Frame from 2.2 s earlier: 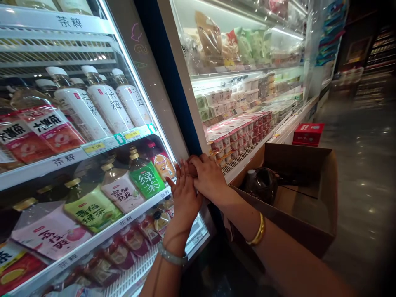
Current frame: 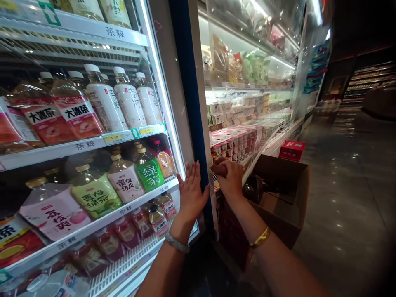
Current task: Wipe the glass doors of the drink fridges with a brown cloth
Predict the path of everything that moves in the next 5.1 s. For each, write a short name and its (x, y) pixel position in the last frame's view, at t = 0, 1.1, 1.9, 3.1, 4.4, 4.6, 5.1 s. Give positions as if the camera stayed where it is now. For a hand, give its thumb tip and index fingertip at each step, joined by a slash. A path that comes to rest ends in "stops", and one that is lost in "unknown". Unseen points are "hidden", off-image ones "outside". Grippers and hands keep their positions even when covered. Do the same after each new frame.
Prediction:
brown cloth: (220, 168) (208, 148) (201, 162) (181, 154) (190, 187) (186, 176) (190, 186)
left hand: (205, 183)/(197, 162) (198, 173)/(195, 156) (194, 175)/(192, 156) (185, 180)/(177, 161) (182, 200)/(179, 181) (183, 200)/(178, 181) (183, 207)/(181, 186)
right hand: (219, 173)/(218, 167) (206, 156)/(205, 149) (200, 166)/(197, 159) (180, 162)/(176, 151) (188, 189)/(184, 184) (189, 185)/(183, 176) (193, 194)/(185, 183)

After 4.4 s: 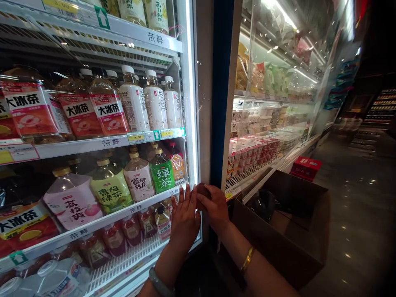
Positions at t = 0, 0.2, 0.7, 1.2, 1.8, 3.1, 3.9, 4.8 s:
brown cloth: (203, 195) (200, 183) (202, 193) (200, 195) (200, 197) (223, 193) (194, 197) (180, 205)
left hand: (193, 208)/(195, 188) (195, 208)/(194, 188) (193, 214)/(194, 192) (195, 211)/(192, 191) (194, 208)/(192, 189) (209, 200)/(207, 181) (188, 203)/(184, 182) (175, 209)/(167, 186)
right hand: (201, 197)/(197, 191) (202, 192)/(197, 183) (204, 202)/(198, 190) (200, 203)/(196, 190) (201, 201)/(197, 193) (227, 191)/(225, 179) (195, 202)/(192, 193) (178, 208)/(175, 198)

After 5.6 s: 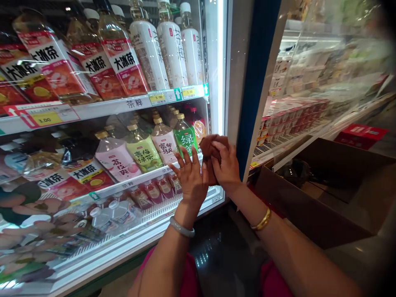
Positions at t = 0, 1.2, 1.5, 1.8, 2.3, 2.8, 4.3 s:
brown cloth: (212, 153) (202, 172) (199, 167) (210, 147) (211, 151) (207, 150) (181, 160)
left hand: (201, 166)/(191, 147) (195, 174)/(187, 152) (189, 174)/(179, 152) (188, 174)/(177, 153) (187, 174)/(177, 153) (188, 174)/(179, 153) (159, 185)/(149, 165)
right hand: (213, 159)/(210, 147) (204, 170)/(199, 162) (202, 168)/(199, 159) (211, 155)/(208, 142) (211, 158)/(210, 145) (208, 157)/(206, 144) (181, 167)/(179, 153)

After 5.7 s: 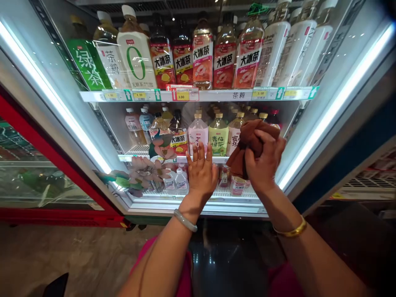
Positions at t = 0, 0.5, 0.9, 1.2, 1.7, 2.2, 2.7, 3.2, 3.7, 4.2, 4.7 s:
brown cloth: (249, 143) (241, 151) (247, 149) (219, 163) (213, 164) (205, 161) (197, 164) (196, 166) (214, 152) (217, 148) (236, 148)
left hand: (212, 165)/(209, 144) (215, 166)/(217, 147) (215, 167)/(214, 147) (210, 168)/(212, 147) (202, 163)/(203, 144) (191, 164)/(189, 144) (184, 164)/(180, 145) (184, 163)/(177, 144) (193, 164)/(188, 142) (203, 160)/(199, 139) (220, 160)/(218, 138)
right hand: (247, 152)/(250, 136) (240, 157)/(243, 143) (244, 156)/(251, 141) (223, 166)/(222, 155) (218, 164)/(215, 152) (211, 164)/(207, 153) (203, 167)/(196, 157) (204, 167)/(196, 158) (218, 155)/(214, 141) (224, 152)/(220, 137) (240, 153)/(239, 137)

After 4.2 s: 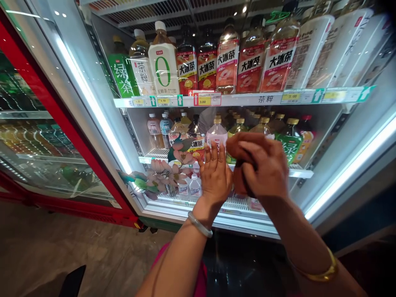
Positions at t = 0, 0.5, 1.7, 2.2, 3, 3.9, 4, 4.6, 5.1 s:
brown cloth: (243, 155) (265, 156) (323, 161) (341, 163) (298, 172) (357, 172) (361, 174) (348, 171) (337, 171)
left hand: (225, 166)/(222, 143) (244, 168)/(244, 144) (270, 175)/(277, 151) (274, 178)/(285, 154) (284, 184)/(290, 160) (283, 186)/(295, 163) stops
right hand: (250, 160)/(247, 142) (270, 162)/(270, 144) (321, 169)/(325, 151) (345, 167)/(352, 151) (310, 176)/(306, 162) (364, 168)/(368, 153) (371, 169)/(375, 151) (346, 172)/(372, 149) (328, 179)/(344, 155)

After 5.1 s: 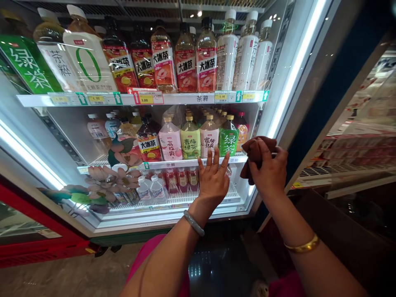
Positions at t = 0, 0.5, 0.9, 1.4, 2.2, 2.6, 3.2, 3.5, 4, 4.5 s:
brown cloth: (254, 154) (260, 156) (248, 156) (240, 150) (247, 134) (212, 139) (223, 128) (240, 127) (215, 129) (270, 119)
left hand: (224, 173)/(228, 153) (224, 172)/(225, 152) (222, 173)/(223, 151) (215, 169)/(212, 147) (192, 161)/(185, 139) (191, 163)/(185, 141) (190, 163)/(183, 141) (190, 163)/(183, 141) (190, 164)/(184, 141) (181, 161)/(171, 139)
right hand: (250, 161)/(256, 142) (255, 159)/(265, 141) (246, 162)/(250, 143) (240, 155)/(251, 133) (241, 143)/(260, 118) (220, 150)/(217, 131) (220, 144)/(217, 122) (240, 142)/(239, 123) (213, 146)/(210, 123) (256, 139)/(276, 118)

